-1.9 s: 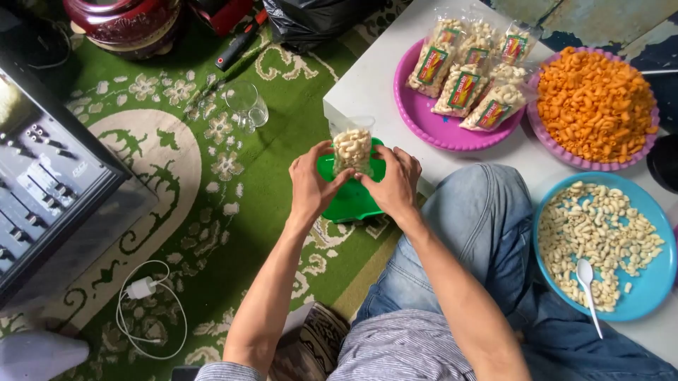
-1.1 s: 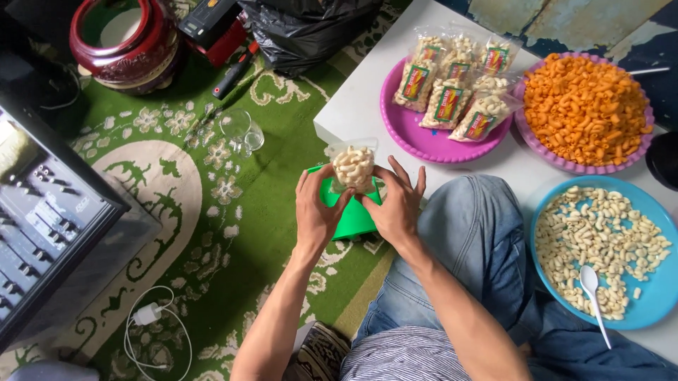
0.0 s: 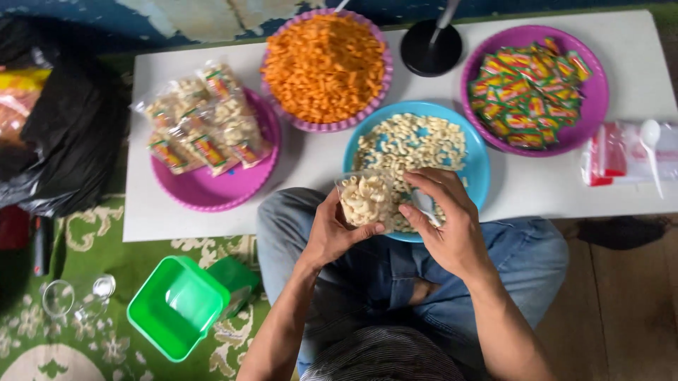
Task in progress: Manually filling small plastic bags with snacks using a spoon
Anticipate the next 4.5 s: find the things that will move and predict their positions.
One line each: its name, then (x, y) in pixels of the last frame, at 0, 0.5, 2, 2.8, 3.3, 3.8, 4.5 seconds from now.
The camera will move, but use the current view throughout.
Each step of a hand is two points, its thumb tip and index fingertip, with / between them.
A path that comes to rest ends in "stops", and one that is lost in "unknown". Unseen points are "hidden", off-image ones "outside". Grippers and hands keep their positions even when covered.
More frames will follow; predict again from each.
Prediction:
clear plastic bag of pale snacks: (364, 200) (425, 211) (413, 217) (408, 203) (407, 203) (408, 196) (409, 195)
left hand: (393, 231)/(372, 188) (431, 238)/(428, 204) (418, 241)/(422, 200) (409, 219)/(407, 186) (400, 212)/(404, 184) (391, 206)/(398, 180) (377, 209)/(395, 182)
right hand: (402, 206)/(407, 173) (456, 216)/(458, 218) (456, 217)/(459, 216) (410, 206)/(424, 209) (404, 213)/(414, 215) (428, 207)/(439, 210) (403, 214)/(419, 219)

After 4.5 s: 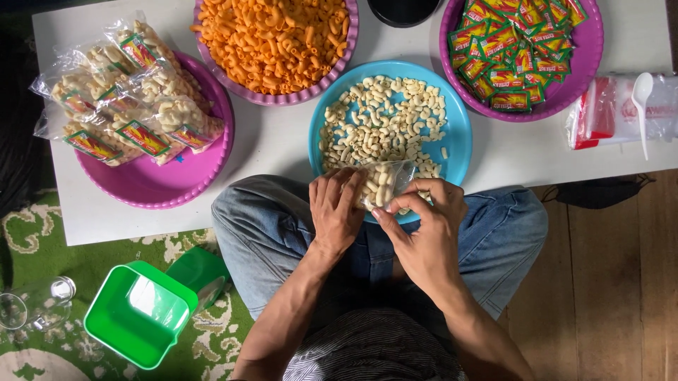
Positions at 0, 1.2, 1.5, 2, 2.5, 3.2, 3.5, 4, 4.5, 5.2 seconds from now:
clear plastic bag of pale snacks: (381, 185) (376, 191) (377, 191) (377, 194) (377, 194) (380, 195) (387, 205) stops
left hand: (348, 198)/(365, 171) (359, 200)/(363, 183) (360, 202)/(361, 185) (354, 197)/(358, 182) (354, 196)/(356, 182) (382, 211)/(369, 182) (396, 223)/(380, 193) (395, 235)/(388, 205) (401, 232)/(386, 200) (400, 229)/(383, 194)
right hand: (375, 210)/(393, 215) (365, 220)/(380, 224) (364, 222)/(383, 231) (360, 226)/(383, 236) (366, 229)/(391, 253) (401, 213)/(412, 191) (407, 214)/(415, 195) (384, 222)/(398, 213) (401, 210)/(407, 205) (405, 210)/(410, 203)

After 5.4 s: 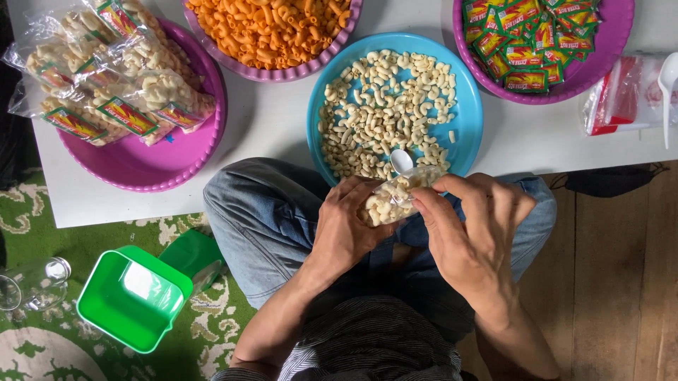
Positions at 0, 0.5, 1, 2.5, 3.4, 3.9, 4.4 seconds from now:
clear plastic bag of pale snacks: (394, 200) (391, 200) (391, 198) (393, 217) (404, 256) (407, 240) (402, 231)
left hand: (402, 221)/(385, 182) (402, 223)/(384, 183) (400, 220)/(385, 182) (374, 263)/(395, 246) (417, 264)/(415, 246) (400, 254)/(403, 247) (394, 253)/(401, 244)
right hand: (416, 198)/(415, 191) (402, 192)/(408, 190) (413, 188)/(416, 188) (419, 228)/(423, 198) (423, 256)/(428, 259) (429, 267)/(429, 269) (426, 267)/(424, 267)

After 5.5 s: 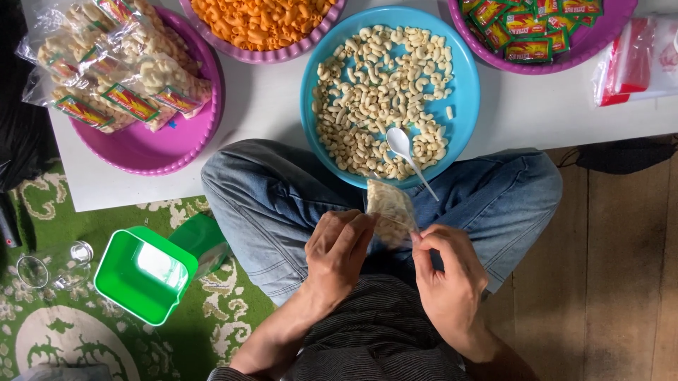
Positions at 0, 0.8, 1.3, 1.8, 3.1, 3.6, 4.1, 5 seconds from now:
clear plastic bag of pale snacks: (391, 212) (390, 204) (393, 201) (394, 203) (400, 214) (394, 210) (384, 214) (385, 224)
left hand: (375, 221)/(373, 218) (376, 215)/(368, 220) (381, 209)/(362, 227) (384, 210)/(368, 230) (388, 225)/(387, 224) (378, 221)/(381, 209) (373, 221)/(385, 216) (373, 247)/(382, 227)
right hand: (414, 234)/(420, 244) (421, 233)/(424, 246) (425, 230)/(423, 243) (432, 233)/(426, 237) (427, 227)/(431, 242) (432, 236)/(425, 238) (427, 229)/(419, 229) (417, 249)/(409, 237)

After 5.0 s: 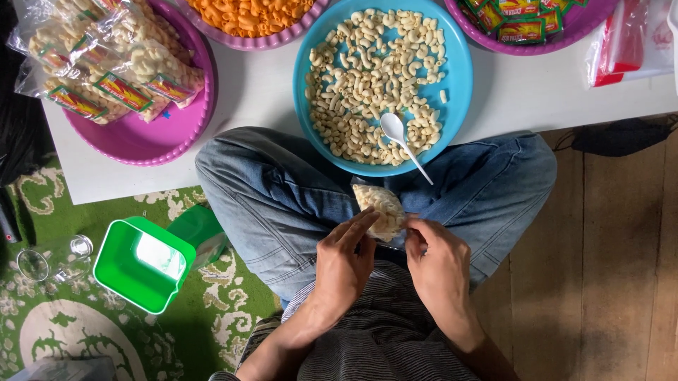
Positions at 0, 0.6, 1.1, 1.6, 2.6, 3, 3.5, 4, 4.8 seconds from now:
clear plastic bag of pale snacks: (380, 210) (382, 211) (390, 208) (400, 190) (453, 175) (464, 172) (488, 173) (497, 135) (499, 94)
left hand: (369, 232)/(377, 212) (368, 229)/(379, 209) (366, 210)/(379, 201) (376, 182)/(381, 180) (432, 183)/(425, 182) (434, 178)/(432, 180) (470, 182)/(470, 183) (477, 139)/(490, 145) (487, 84)/(490, 80)
right hand: (413, 233)/(405, 222) (418, 232)/(408, 221) (416, 217)/(408, 222) (435, 195)/(427, 196) (482, 176)/(475, 177) (496, 180)/(490, 181) (512, 176)/(513, 166) (526, 72)/(521, 80) (509, 36)/(536, 24)

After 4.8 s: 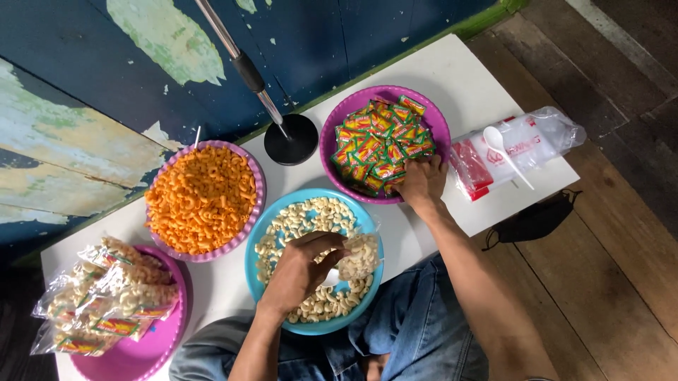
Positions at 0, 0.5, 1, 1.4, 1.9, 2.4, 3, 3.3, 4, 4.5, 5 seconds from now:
clear plastic bag of pale snacks: (358, 256) (333, 257) (325, 308) (318, 336) (315, 337) (313, 334) (306, 335) (303, 338) (307, 341) (307, 334) (310, 335)
green, red and yellow sauce sachet: (397, 185) (406, 179) (380, 229) (349, 281) (338, 304) (333, 306) (319, 309) (308, 319) (313, 322) (313, 329) (315, 328)
left hand: (347, 253)/(349, 249) (334, 263)/(333, 258) (325, 325)/(327, 315) (329, 370)/(323, 374) (333, 368)/(321, 367) (326, 362)/(324, 363) (308, 355)/(312, 351) (306, 353)/(309, 350) (309, 350)/(311, 343) stops
right hand: (395, 185)/(409, 172) (397, 179)/(409, 169) (382, 237)/(384, 225) (352, 292)/(357, 286) (341, 315)/(343, 307) (330, 321)/(337, 301) (316, 318)/(321, 309) (312, 330)/(303, 309) (321, 314)/(314, 314) (320, 325)/(316, 328) (318, 318)/(321, 329)

